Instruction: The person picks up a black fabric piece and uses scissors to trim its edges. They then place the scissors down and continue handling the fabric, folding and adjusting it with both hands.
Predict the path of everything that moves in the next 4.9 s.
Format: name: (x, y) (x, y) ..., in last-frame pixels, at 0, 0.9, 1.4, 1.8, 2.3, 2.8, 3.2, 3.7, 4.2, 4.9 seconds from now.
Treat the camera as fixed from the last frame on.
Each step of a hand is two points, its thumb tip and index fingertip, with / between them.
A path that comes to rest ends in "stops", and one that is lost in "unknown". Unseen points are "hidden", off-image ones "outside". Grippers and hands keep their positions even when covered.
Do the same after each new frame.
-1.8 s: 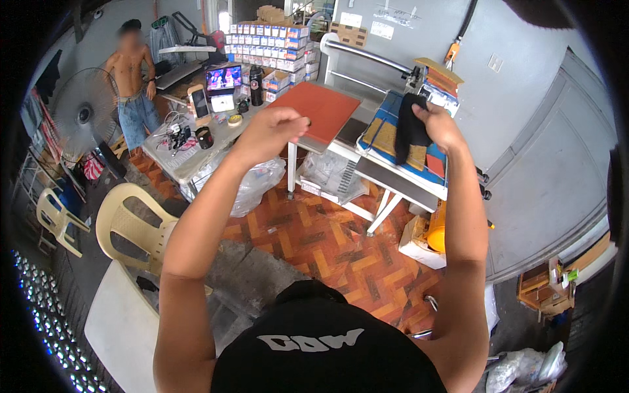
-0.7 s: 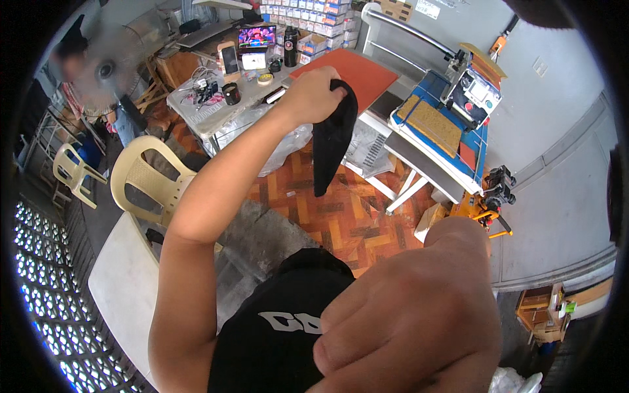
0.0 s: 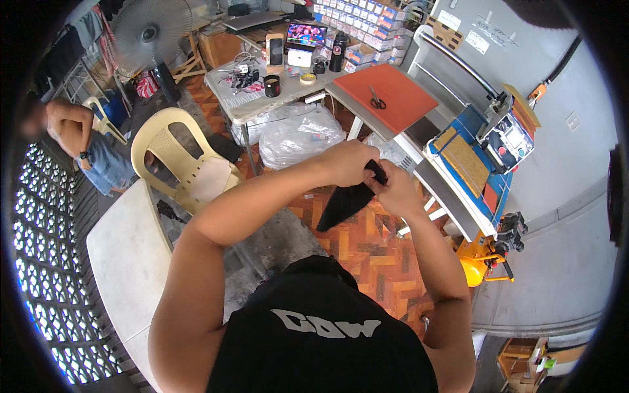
black fabric piece: (350, 198) (474, 151) (514, 202) (509, 234) (503, 226) (401, 185) (339, 152) (331, 98) (376, 66) (402, 73)
black-handled scissors: (376, 99) (376, 99) (376, 99) (376, 99) (376, 99) (376, 99) (376, 99) (373, 96) (417, 84) (441, 70)
left hand: (366, 174)/(370, 164) (471, 127)/(461, 115) (543, 171)/(541, 171) (546, 198)/(545, 193) (533, 197)/(536, 197) (411, 161)/(419, 160) (335, 139)/(337, 138) (332, 88)/(335, 86) (392, 55)/(397, 53) (417, 68)/(427, 62)
right hand: (367, 182)/(372, 167) (510, 141)/(505, 133) (542, 195)/(546, 194) (540, 223)/(544, 219) (523, 198)/(519, 188) (416, 170)/(418, 175) (369, 133)/(374, 138) (372, 106)/(375, 108) (405, 93)/(413, 92) (419, 77)/(436, 77)

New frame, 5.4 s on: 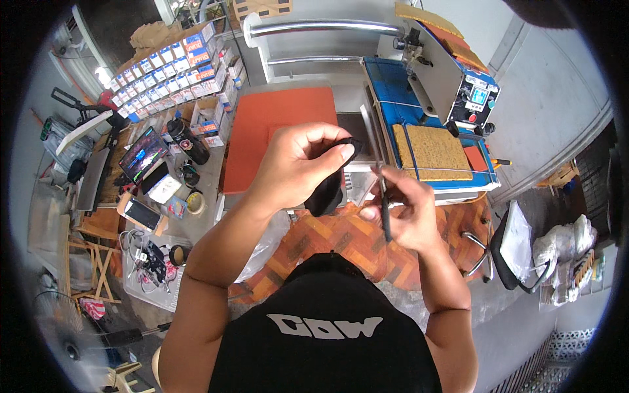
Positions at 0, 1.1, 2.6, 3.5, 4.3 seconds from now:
black fabric piece: (327, 189) (336, 198) (316, 205) (301, 206) (274, 255)
black-handled scissors: (383, 196) (369, 186) (351, 189) (333, 190) (315, 156)
left hand: (346, 152)/(349, 146) (355, 158)/(359, 153) (334, 167)/(336, 169) (318, 172)/(321, 173) (271, 234)/(273, 233)
right hand: (359, 211)/(375, 169) (351, 218)/(368, 185) (343, 215)/(346, 195) (331, 214)/(334, 196) (321, 167)/(325, 164)

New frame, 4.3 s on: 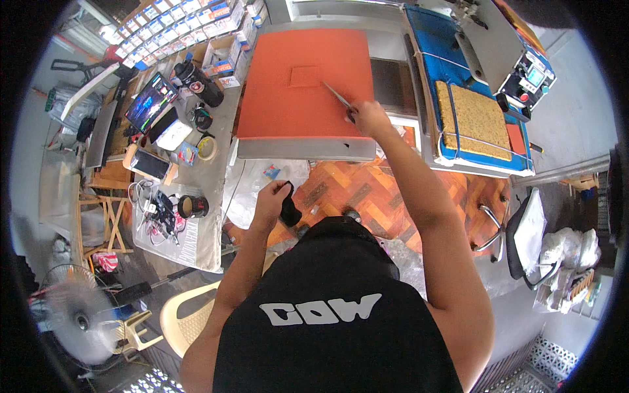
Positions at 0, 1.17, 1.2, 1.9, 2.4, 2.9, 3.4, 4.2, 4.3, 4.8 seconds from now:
black fabric piece: (289, 208) (254, 236) (255, 236) (441, 297) (512, 350) (531, 355) (548, 350) (566, 294) (566, 282) (577, 231)
black-handled scissors: (343, 102) (330, 92) (330, 92) (330, 92) (330, 92) hidden hidden hidden hidden hidden
left hand: (288, 185)/(290, 184) (250, 232)/(249, 227) (252, 232)/(251, 227) (445, 292)/(448, 284) (516, 346)/(521, 341) (543, 346)/(544, 344) (558, 341)/(559, 339) (566, 283)/(566, 282) (567, 274)/(566, 272) (575, 229)/(574, 226)
right hand: (349, 114)/(354, 112) (269, 190)/(261, 186) (268, 194)/(260, 189) (441, 290)/(443, 283) (515, 357)/(519, 354) (530, 368)/(532, 364) (549, 357)/(549, 357) (569, 297)/(569, 297) (568, 288)/(568, 287) (580, 230)/(580, 229)

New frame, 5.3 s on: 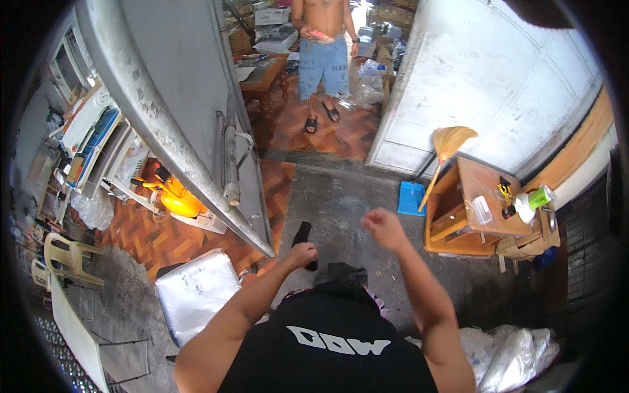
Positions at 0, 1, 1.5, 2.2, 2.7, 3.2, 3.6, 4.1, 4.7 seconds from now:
black zip pouch with cartoon print: hidden hidden hidden (298, 226) (288, 222) (286, 251) (287, 265) (327, 247) (344, 239)
orange banknote: (316, 35) (352, 142) (338, 161) (290, 161) (274, 165) (247, 193) (239, 216) (285, 200) (321, 185)
left hand: (316, 254)/(316, 257) (314, 302)/(314, 305) (303, 315)/(302, 314) (287, 223)/(283, 231) (274, 199)/(271, 195) (259, 211)/(260, 214) (246, 233)/(250, 235) (281, 225)/(283, 229) (306, 212)/(305, 217)
right hand: (363, 221)/(367, 220) (352, 157)/(351, 156) (341, 190)/(336, 189) (301, 197)/(296, 194) (283, 184)/(273, 172) (245, 172)/(239, 184) (231, 189)/(224, 200) (264, 180)/(258, 190) (285, 177)/(281, 184)

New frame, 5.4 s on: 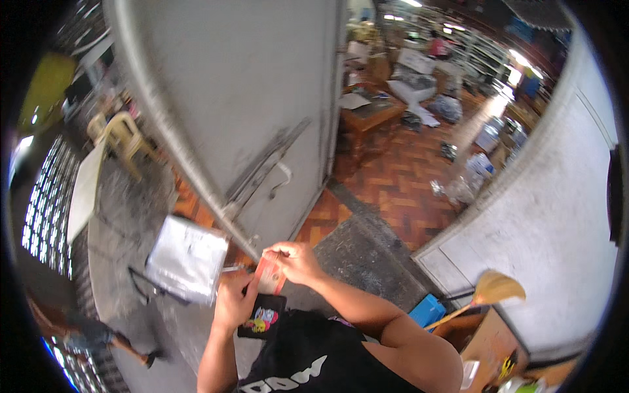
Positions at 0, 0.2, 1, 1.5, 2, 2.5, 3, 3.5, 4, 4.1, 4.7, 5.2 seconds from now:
black fabric piece: hidden hidden hidden (186, 381) (203, 330) (210, 331) hidden hidden hidden (79, 300) hidden hidden
black zip pouch with cartoon print: (261, 317) (267, 313) (218, 340) (186, 328) (198, 291) (212, 305) (186, 332) (125, 341) (83, 287) (74, 275) (74, 216) (92, 166)
orange banknote: (270, 273) (271, 268) (217, 309) (221, 308) (226, 306) (180, 314) (149, 317) (128, 317) hidden hidden hidden hidden
left hand: (254, 280)/(254, 279) (257, 276)/(258, 279) (198, 323)/(199, 329) (189, 352)/(189, 353) (193, 300)/(198, 304) (204, 311)/(195, 298) (190, 334)/(189, 335) (122, 351)/(120, 348) (81, 296)/(83, 296) (73, 283)/(74, 283) (70, 219)/(71, 217) (88, 168)/(89, 167)
right hand: (269, 254)/(268, 250) (295, 248)/(274, 247) (210, 318)/(209, 308) (179, 328)/(181, 324) (208, 317)/(213, 311) (216, 311)/(216, 309) (179, 324)/(183, 324) (124, 318)/(130, 318) (81, 286)/(84, 280) (73, 274)/(76, 266) (73, 212)/(81, 205) (93, 166)/(100, 157)

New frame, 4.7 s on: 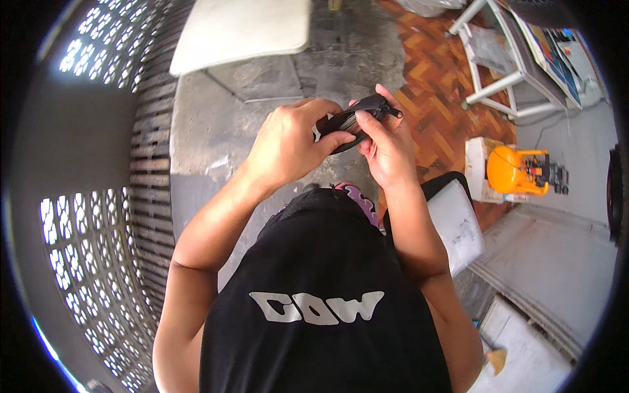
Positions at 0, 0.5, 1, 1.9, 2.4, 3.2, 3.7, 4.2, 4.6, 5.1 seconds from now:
black zip pouch with cartoon print: (354, 123) (425, 5) outside hidden hidden hidden hidden hidden outside outside
left hand: (340, 132)/(334, 120) outside outside unknown
right hand: (360, 113)/(375, 89) (432, 10)/(443, 4) outside unknown

